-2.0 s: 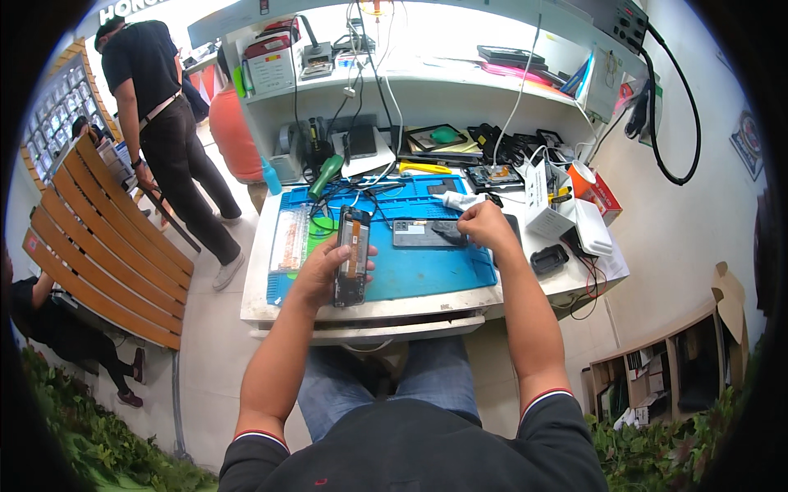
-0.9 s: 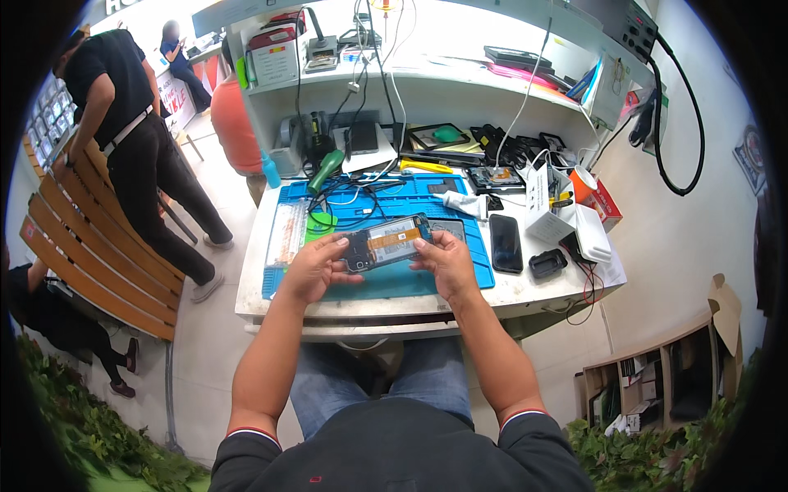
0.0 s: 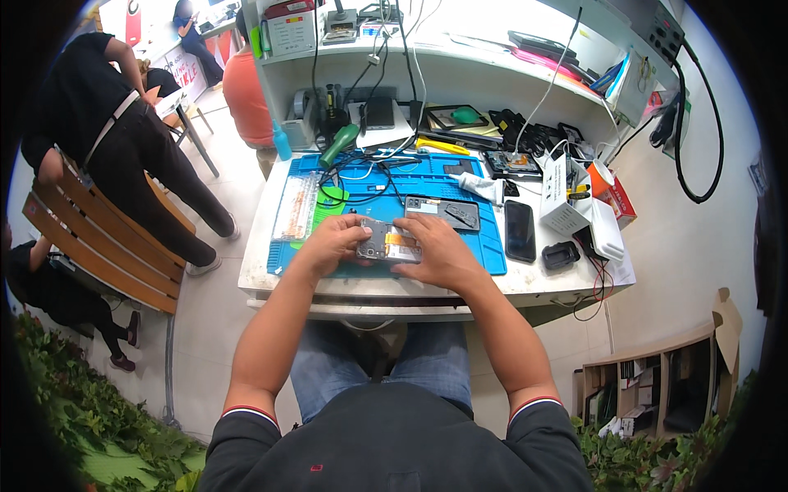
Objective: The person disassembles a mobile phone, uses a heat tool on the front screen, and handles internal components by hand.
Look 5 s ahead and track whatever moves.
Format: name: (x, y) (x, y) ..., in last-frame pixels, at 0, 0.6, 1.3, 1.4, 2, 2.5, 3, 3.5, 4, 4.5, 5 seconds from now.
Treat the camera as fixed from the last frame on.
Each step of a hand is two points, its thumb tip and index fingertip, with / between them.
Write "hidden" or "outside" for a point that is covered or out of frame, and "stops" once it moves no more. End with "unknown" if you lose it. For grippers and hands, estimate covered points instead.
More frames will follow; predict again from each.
opened phone with exposed battery and orange flex cable: (389, 242) (391, 228) (388, 226) (388, 226) (384, 231) (384, 228) (385, 231) (383, 233) (413, 240) stops
left hand: (368, 227)/(376, 226) (373, 231)/(372, 214) (378, 224)/(362, 209) (377, 224)/(361, 208) (374, 230)/(362, 208) (376, 233)/(364, 206) (368, 236)/(364, 212) (368, 242)/(362, 213) (313, 203)/(315, 207) (340, 244)/(336, 230) (341, 224)/(338, 213)
right hand: (397, 271)/(399, 220) (396, 243)/(402, 214) (397, 237)/(402, 232) (396, 238)/(401, 232) (393, 244)/(393, 238) (397, 252)/(394, 246) (391, 256)/(388, 252) (394, 258)/(390, 252) (419, 246)/(417, 233) (413, 246)/(415, 222) (414, 250)/(415, 227)

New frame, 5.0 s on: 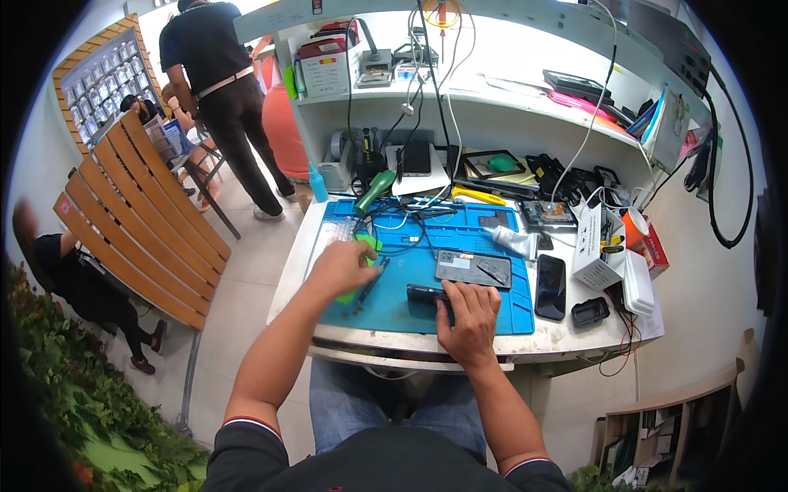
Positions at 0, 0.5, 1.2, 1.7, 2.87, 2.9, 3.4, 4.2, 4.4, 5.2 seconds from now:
bubble wrap packet: (332, 237) (332, 237) (332, 237) (332, 237) (320, 246) (317, 244) (322, 258) (320, 251) stops
left hand: (373, 272)/(371, 260) (368, 213)/(367, 207) (369, 200)/(374, 194) (344, 193)/(347, 196) (329, 247)/(308, 221) (326, 245)/(305, 220) (336, 260)/(312, 227) (370, 276)/(370, 264) (368, 288)/(364, 269) (383, 269)/(376, 256)

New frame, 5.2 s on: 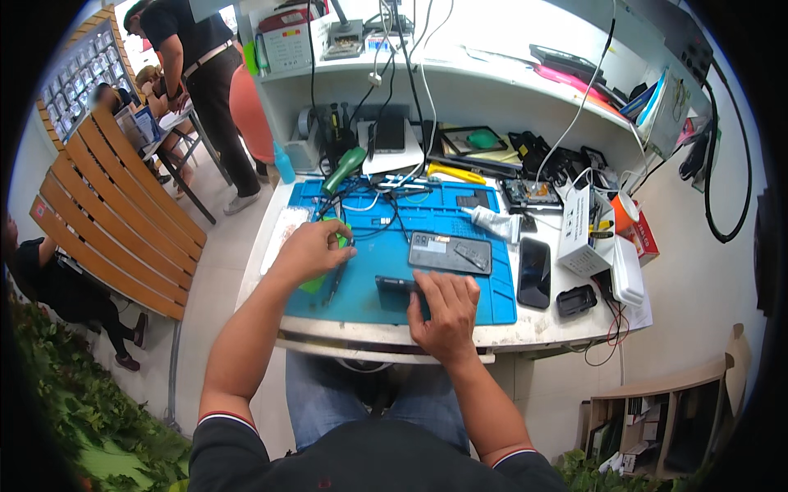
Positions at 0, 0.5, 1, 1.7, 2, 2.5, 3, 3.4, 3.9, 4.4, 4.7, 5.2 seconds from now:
slim silver metal tool: (400, 184) (405, 181) (403, 176) (355, 231) (358, 235) (377, 209) (356, 196) stops
left hand: (352, 254)/(344, 240) (379, 183)/(386, 178) (403, 165)/(396, 162) (385, 261)/(379, 247) (389, 259)/(383, 251) (375, 232)/(356, 230) (371, 263)/(370, 252) (380, 286)/(383, 278) (379, 282)/(381, 275) (388, 283)/(387, 272) (387, 284)/(383, 274) (379, 308)/(373, 296)
right hand: (417, 297)/(418, 273) (413, 297)/(415, 274) (413, 295)/(415, 271) (402, 292)/(418, 269) (402, 293)/(417, 270) (417, 287)/(419, 270) (416, 286)/(417, 270) (415, 285)/(418, 269) (411, 287)/(415, 270) (406, 286)/(415, 270) (405, 287)/(413, 271) (420, 281)/(417, 258)

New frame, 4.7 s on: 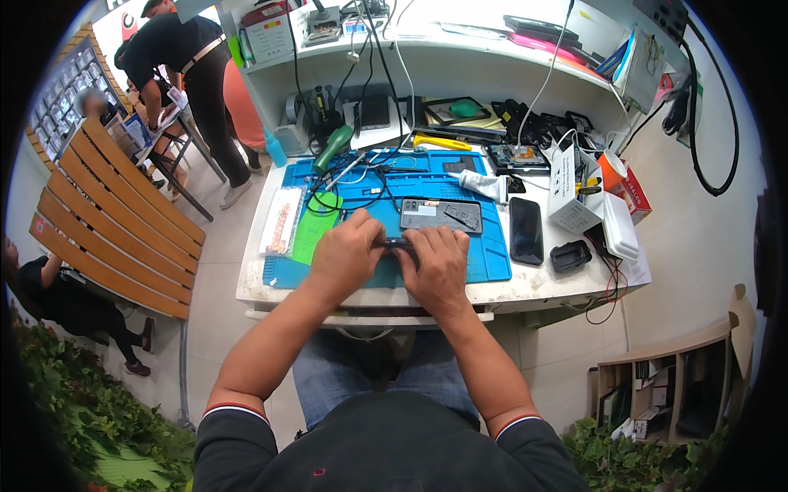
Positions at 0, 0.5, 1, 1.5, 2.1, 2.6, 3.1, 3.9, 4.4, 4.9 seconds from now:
opened phone with exposed battery and orange flex cable: (399, 244) (401, 240) (454, 228) (452, 246) (422, 253) (419, 254) (415, 265) (411, 273) (412, 273) (440, 231)
left hand: (382, 250)/(377, 240) (376, 274)/(369, 262) (351, 227)/(347, 218) (393, 200)/(402, 189) (411, 232)/(431, 205) (413, 232)/(425, 204) (413, 241)/(437, 218) (406, 252)/(431, 233) (405, 248)/(425, 227) (383, 254)/(381, 229)
right hand: (400, 251)/(406, 234) (414, 246)/(410, 223) (461, 226)/(460, 210) (459, 243)/(462, 232) (425, 250)/(432, 244) (420, 257)/(429, 246) (418, 257)/(423, 245) (407, 269)/(413, 254) (416, 257)/(422, 245) (445, 234)/(444, 223)

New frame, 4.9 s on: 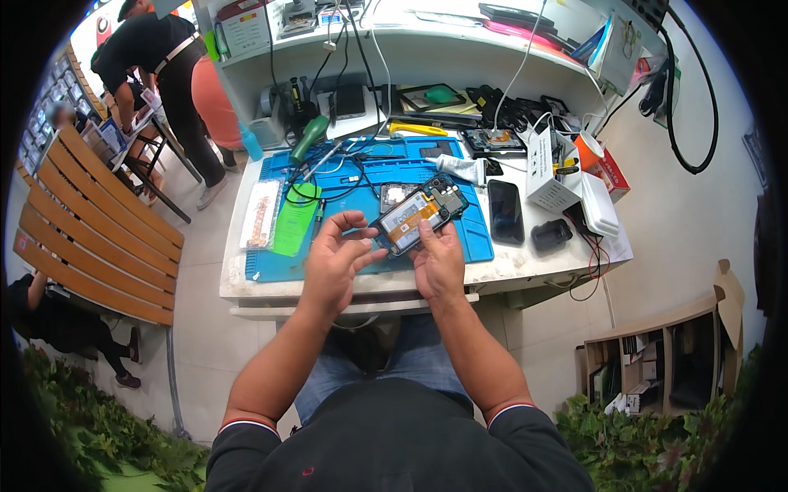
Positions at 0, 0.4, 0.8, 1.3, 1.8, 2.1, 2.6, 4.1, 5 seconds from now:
opened phone with exposed battery and orange flex cable: (420, 215) (428, 215) (432, 222) (429, 223) (416, 227) (414, 227) (408, 238) (396, 248) (393, 249)
small blue squeeze bottle: (251, 143) (251, 143) (251, 143) (251, 143) (251, 143) (251, 143) (251, 143) (415, 135) (392, 135)
left hand: (364, 241)/(361, 216) (373, 239)/(365, 215) (362, 235)/(357, 213) (365, 238)/(356, 214) (382, 253)/(377, 231) (385, 257)/(374, 239) (337, 212)/(322, 194) (425, 142)/(421, 125) (399, 135)/(393, 119)
right hand: (425, 218)/(423, 207) (428, 225)/(435, 207) (426, 233)/(446, 213) (428, 232)/(442, 212) (415, 244)/(428, 212) (412, 244)/(426, 218) (403, 243)/(399, 210) (391, 269)/(405, 225) (390, 266)/(401, 229)

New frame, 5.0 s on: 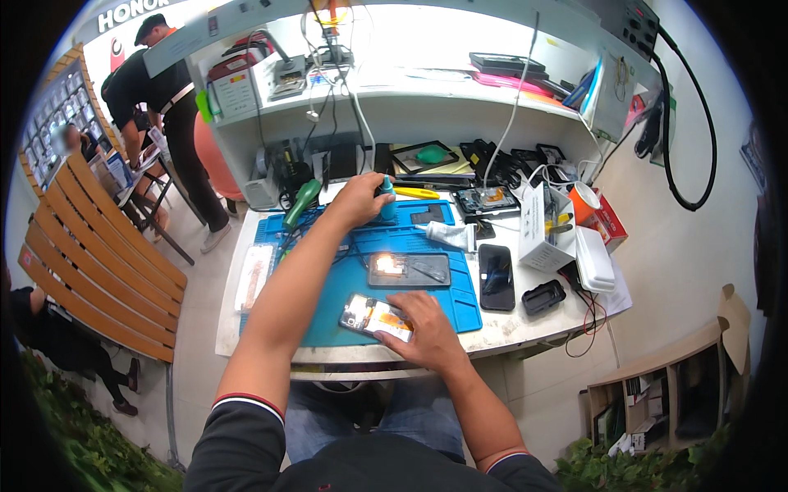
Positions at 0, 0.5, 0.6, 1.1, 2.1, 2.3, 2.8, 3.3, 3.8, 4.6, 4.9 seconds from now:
left hand: (395, 200)/(389, 183) (258, 164)/(251, 170) (260, 172)/(249, 184) (261, 169)/(256, 180) (265, 183)/(260, 189) (247, 194)/(241, 198) (304, 268)/(335, 300) (319, 293)/(341, 309) (346, 301)/(343, 301) (354, 306)/(353, 305) (355, 304)/(353, 303)
right hand: (381, 335)/(392, 300) (386, 335)/(395, 298) (386, 338)/(395, 298) (384, 337)/(396, 297) (389, 338)/(399, 297) (384, 341)/(392, 297) (368, 318)/(375, 289) (347, 311)/(353, 312) (376, 298)/(377, 297) (370, 321)/(368, 313) (362, 320)/(363, 313)

